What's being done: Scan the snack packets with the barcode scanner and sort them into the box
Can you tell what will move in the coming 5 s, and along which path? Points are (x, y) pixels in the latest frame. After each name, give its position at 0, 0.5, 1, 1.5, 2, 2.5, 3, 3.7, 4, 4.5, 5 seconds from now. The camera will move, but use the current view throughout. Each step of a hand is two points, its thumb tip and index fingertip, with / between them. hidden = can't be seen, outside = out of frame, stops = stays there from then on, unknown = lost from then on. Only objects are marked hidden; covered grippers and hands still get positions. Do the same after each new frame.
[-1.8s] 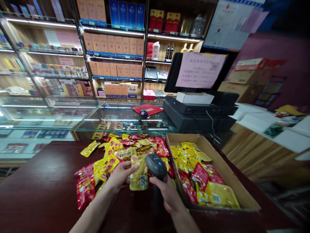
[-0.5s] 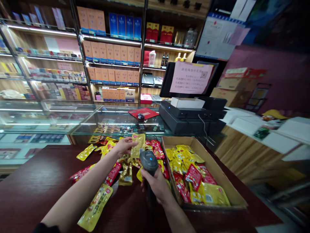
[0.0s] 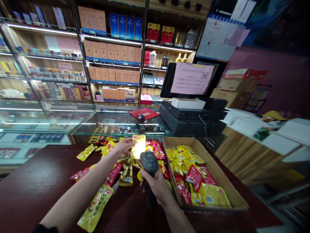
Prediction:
black barcode scanner: (150, 170) (172, 169) (225, 180) (213, 182) (149, 181) (140, 178) (149, 179) (157, 172) (153, 176) (151, 176) (150, 176)
pale yellow snack packet: (139, 146) (152, 163) (190, 167) (200, 177) (211, 189) stops
small gold snack packet: (126, 175) (126, 175) (126, 175) (126, 175) (126, 175) (128, 175) (133, 171) (139, 164) (139, 148) (140, 146) (139, 146)
right hand: (141, 170)/(142, 174) (165, 159)/(163, 157) (215, 168)/(209, 164) (206, 172)/(202, 165) (143, 172)/(141, 168) (133, 174)/(133, 172) (143, 172)/(142, 169) (149, 172)/(149, 166) (145, 177)/(145, 179) (142, 177)/(145, 184) (142, 176)/(144, 185)

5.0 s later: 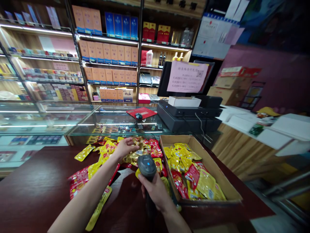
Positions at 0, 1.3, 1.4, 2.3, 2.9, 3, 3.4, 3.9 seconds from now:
black barcode scanner: (147, 173) (202, 172) (217, 170) (175, 169) (129, 189) (120, 193) (123, 186) (149, 171)
small gold snack packet: (137, 144) (176, 162) (187, 159) (192, 158) stops
pale yellow snack packet: (99, 208) (99, 208) (99, 208) (99, 208) (99, 208) (99, 208) (107, 197) (131, 164)
left hand: (141, 147)/(138, 142) (172, 139)/(180, 153) (183, 137)/(191, 151) (148, 138)/(154, 147) (97, 166)/(106, 171) (96, 174)/(103, 177) (114, 189)/(115, 174) (136, 161)/(134, 156)
right hand: (139, 173)/(141, 182) (193, 162)/(189, 159) (206, 161)/(203, 158) (168, 161)/(165, 157) unknown

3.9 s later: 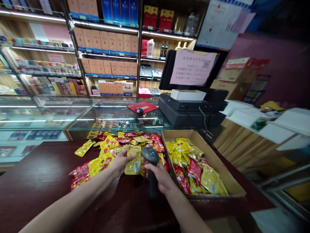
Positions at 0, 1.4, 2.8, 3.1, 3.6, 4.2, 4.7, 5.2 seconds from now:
black barcode scanner: (152, 166) (148, 164) (227, 170) (222, 172) (156, 165) (123, 173) (144, 170) (154, 168)
pale yellow snack packet: (133, 160) (138, 138) (193, 163) (196, 173) (204, 175) stops
bright yellow snack packet: hidden hidden hidden hidden hidden (106, 163) (128, 165) (136, 147)
left hand: (138, 156)/(135, 151) (140, 135)/(139, 132) (184, 134)/(190, 146) (179, 137)/(183, 148) (121, 133)/(129, 140) (104, 161)/(105, 156) (130, 167)/(131, 165) (136, 145)/(136, 144)
right hand: (144, 165)/(143, 159) (140, 166)/(142, 173) (218, 162)/(215, 156) (214, 164)/(211, 158) (149, 160)/(147, 155) (117, 170)/(117, 168) (139, 166)/(140, 162) (147, 169)/(146, 168)

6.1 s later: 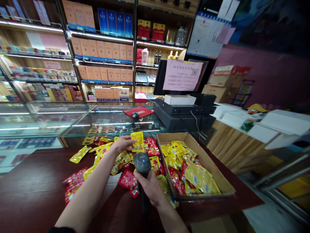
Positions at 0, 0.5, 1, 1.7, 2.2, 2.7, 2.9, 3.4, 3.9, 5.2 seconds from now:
black barcode scanner: (142, 170) (143, 169) (144, 169) (189, 160) (197, 153) (153, 168) (145, 174) (141, 176) hidden (140, 164)
bright yellow snack packet: (138, 142) (138, 141) (138, 141) (165, 149) (174, 151) stops
red snack packet: (129, 183) (129, 183) (129, 183) (129, 183) (129, 183) (129, 183) (129, 183) (130, 179) (129, 148) (132, 142)
left hand: (138, 141)/(136, 140) (138, 140)/(137, 139) (138, 140)/(137, 139) (158, 131)/(166, 142) (166, 128)/(171, 138) (122, 153)/(130, 161) (116, 170)/(122, 182) (125, 178)/(126, 181) (129, 149)/(127, 149) (133, 145)/(130, 144)
right hand: (135, 171)/(137, 177) (135, 171)/(137, 176) (135, 170)/(137, 177) (182, 153)/(181, 151) (191, 147)/(188, 145) (147, 167)/(145, 165) (138, 177)/(137, 173) (135, 181)/(133, 176) unknown

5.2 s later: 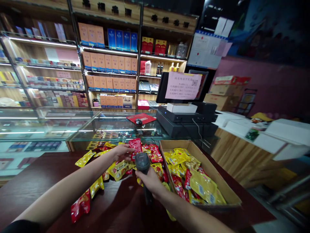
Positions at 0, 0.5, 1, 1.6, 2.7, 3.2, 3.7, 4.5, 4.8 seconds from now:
black barcode scanner: (143, 169) (154, 164) (201, 163) (199, 163) (135, 178) (142, 174) (142, 172) (142, 169) (143, 168)
red snack packet: (136, 148) (140, 156) (181, 155) hidden (202, 170) stops
pale yellow snack packet: (119, 170) (119, 170) hidden hidden (122, 169) (128, 173) (137, 162) (139, 155) (139, 154)
left hand: (137, 150)/(134, 150) (141, 155)/(139, 155) (178, 146)/(180, 151) (170, 145)/(171, 149) (122, 175)/(122, 166) (130, 173)/(130, 168) (138, 164)/(138, 163) (141, 162)/(141, 157) (140, 161)/(140, 158)
right hand: (136, 171)/(138, 168) (150, 156)/(152, 158) (200, 156)/(201, 156) (192, 156)/(192, 155) (130, 173)/(131, 171) (136, 174)/(136, 168) unknown

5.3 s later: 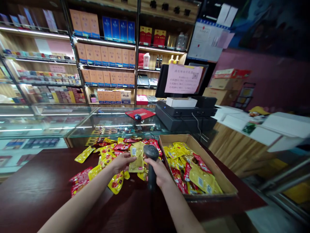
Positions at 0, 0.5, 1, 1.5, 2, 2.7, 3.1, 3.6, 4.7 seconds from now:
black barcode scanner: (151, 162) (171, 178) (208, 156) (188, 155) (139, 175) (140, 175) (140, 170) (143, 165) (161, 168)
pale yellow snack packet: (137, 157) (148, 174) (185, 151) (182, 151) stops
bright yellow snack packet: (116, 183) (116, 183) (116, 183) (116, 183) (116, 183) (125, 177) (130, 175) (131, 156) (143, 165)
left hand: (137, 159)/(138, 157) (133, 149)/(149, 166) (173, 131)/(182, 145) (156, 134)/(164, 144) (113, 159)/(120, 165) (129, 180)/(127, 169) (133, 174)/(132, 169) (134, 157)/(131, 154) (132, 145)/(142, 160)
right hand: (145, 159)/(145, 157) (164, 169)/(161, 167) (200, 149)/(198, 149) (181, 147)/(179, 146) (133, 170)/(132, 170) (134, 171)/(133, 170) (134, 172)/(133, 169) (136, 167)/(137, 172) (157, 162)/(155, 161)

